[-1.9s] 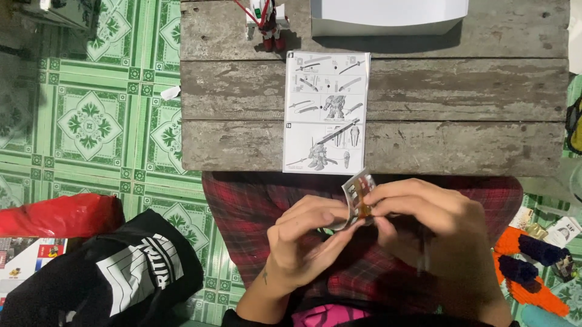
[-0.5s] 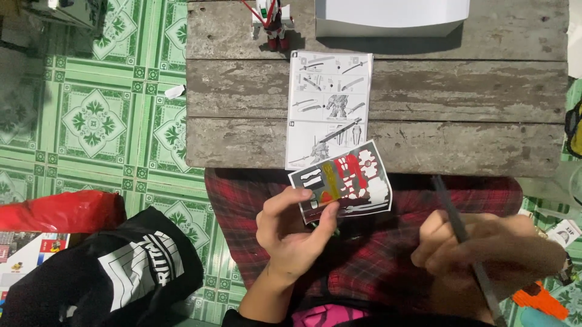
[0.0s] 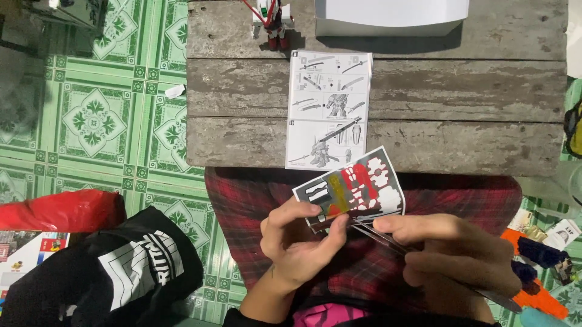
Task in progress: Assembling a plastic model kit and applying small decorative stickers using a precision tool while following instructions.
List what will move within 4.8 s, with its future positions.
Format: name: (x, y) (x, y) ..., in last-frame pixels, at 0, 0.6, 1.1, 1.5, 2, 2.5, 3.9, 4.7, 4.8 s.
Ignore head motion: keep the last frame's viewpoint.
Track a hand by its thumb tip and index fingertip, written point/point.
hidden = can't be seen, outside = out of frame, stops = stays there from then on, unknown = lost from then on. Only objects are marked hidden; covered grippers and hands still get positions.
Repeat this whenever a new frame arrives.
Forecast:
colorful sticker sheet: (351, 191) (354, 194) (354, 193) (356, 193) (356, 190) (355, 193) (261, 114) stops
long metal tweezers: (427, 262) (429, 257) (431, 255) (435, 250) (438, 237) (439, 224) (408, 256) (419, 206) (421, 206)
tiny yellow sticker: hidden hidden hidden (351, 216) (351, 208) (354, 192) (345, 204) hidden hidden
left hand: (342, 219)/(310, 209) (346, 228)/(313, 221) (346, 228)/(316, 222) (350, 227)/(319, 220) (350, 219)/(321, 210) (346, 214)/(328, 192) (335, 197)/(340, 198) (349, 202)/(348, 191) (347, 202)/(349, 195)
right hand: (409, 274)/(406, 267) (402, 271)/(403, 259) (403, 261)/(405, 254) (412, 241)/(412, 249) (420, 238)/(418, 230) (417, 228)/(420, 218) (374, 264)/(376, 248) (412, 205)/(413, 203) (410, 202)/(413, 205)

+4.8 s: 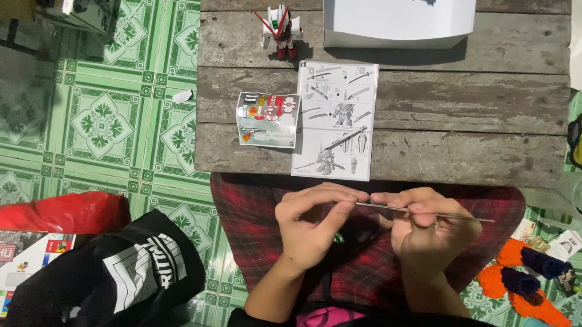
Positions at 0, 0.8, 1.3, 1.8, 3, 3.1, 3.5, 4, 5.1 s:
long metal tweezers: (426, 212) (427, 199) (455, 169) (438, 158) (453, 183) (453, 183) (451, 183) (450, 183) (447, 181)
slim white plastic model part: (346, 138) (346, 138) (343, 133) (356, 146) (384, 161) (384, 162) (384, 160) (382, 160) (378, 159)
tiny yellow sticker: hidden hidden (378, 169) hidden (371, 195) stops
left hand: (351, 207)/(354, 201) (341, 194)/(352, 182) (325, 161)/(320, 143) (344, 173)/(343, 158) (372, 201)/(369, 193) (371, 201)/(368, 192) stops
right hand: (414, 208)/(417, 211) (417, 194)/(446, 198) (446, 156)/(439, 169) (414, 155)/(420, 160) (440, 179)/(443, 185) (439, 178)/(442, 184) (438, 179)/(441, 185) (437, 178)/(439, 185) (435, 176)/(436, 184)

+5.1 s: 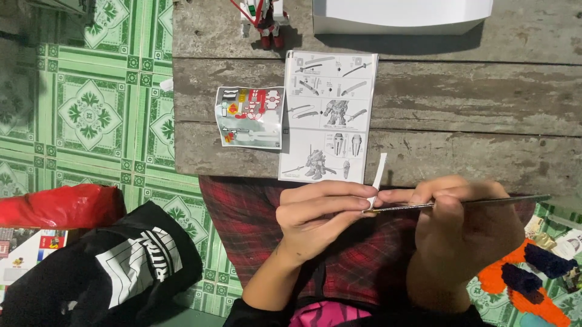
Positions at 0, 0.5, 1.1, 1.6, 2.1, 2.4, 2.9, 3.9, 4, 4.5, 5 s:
long metal tweezers: (459, 203) (458, 201) (460, 203) (463, 203) (467, 203) (468, 203) (468, 202) (468, 204) (468, 204) (473, 211) (466, 238)
tiny yellow sticker: (368, 211) (369, 210) (369, 209) (376, 208) (379, 209) (379, 208) (380, 207) (380, 209) (380, 209) (378, 208) hidden
right hand: (445, 196)/(445, 204) (442, 194)/(449, 200) (446, 196)/(448, 200) (452, 194)/(456, 195) (455, 190)/(459, 198) (457, 189)/(462, 196) (454, 189)/(464, 195) (457, 192)/(464, 196) (453, 191)/(464, 195) (451, 194)/(463, 195) (429, 219)/(433, 220)

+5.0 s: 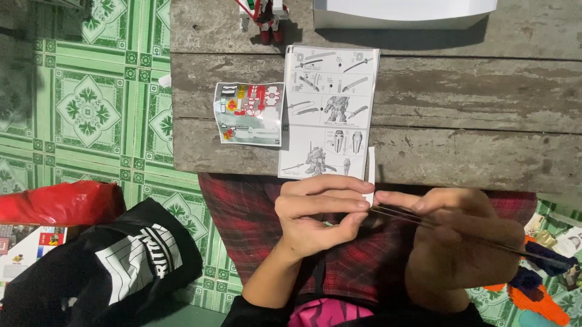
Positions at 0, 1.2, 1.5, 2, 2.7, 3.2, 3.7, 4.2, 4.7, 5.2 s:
long metal tweezers: (468, 236) (464, 261) (495, 231) (420, 244) (418, 241) (413, 208) (339, 130) stops
slim white plastic model part: (371, 176) (382, 200) (377, 203) (368, 207) (370, 230) (357, 208) (320, 190) (324, 208) (326, 211) (329, 213)
tiny yellow sticker: hidden (367, 216) (362, 206) (367, 207) (370, 209) (358, 199) (322, 204) hidden hidden hidden
left hand: (366, 216)/(363, 204) (355, 219)/(359, 210) (350, 209)/(355, 201) (357, 209)/(359, 204) (360, 211)/(365, 205) (352, 208)/(350, 195) (323, 206)/(316, 200) (330, 221)/(327, 213) (331, 225)/(326, 216) (333, 232)/(331, 224)
right hand: (431, 216)/(435, 218) (419, 244)/(439, 240) (466, 217)/(463, 212) (371, 213)/(380, 202) (374, 213)/(382, 206) (384, 191)/(391, 173) (341, 163)/(340, 142) (332, 228)/(336, 220) (342, 236)/(341, 227) (339, 236)/(341, 228)

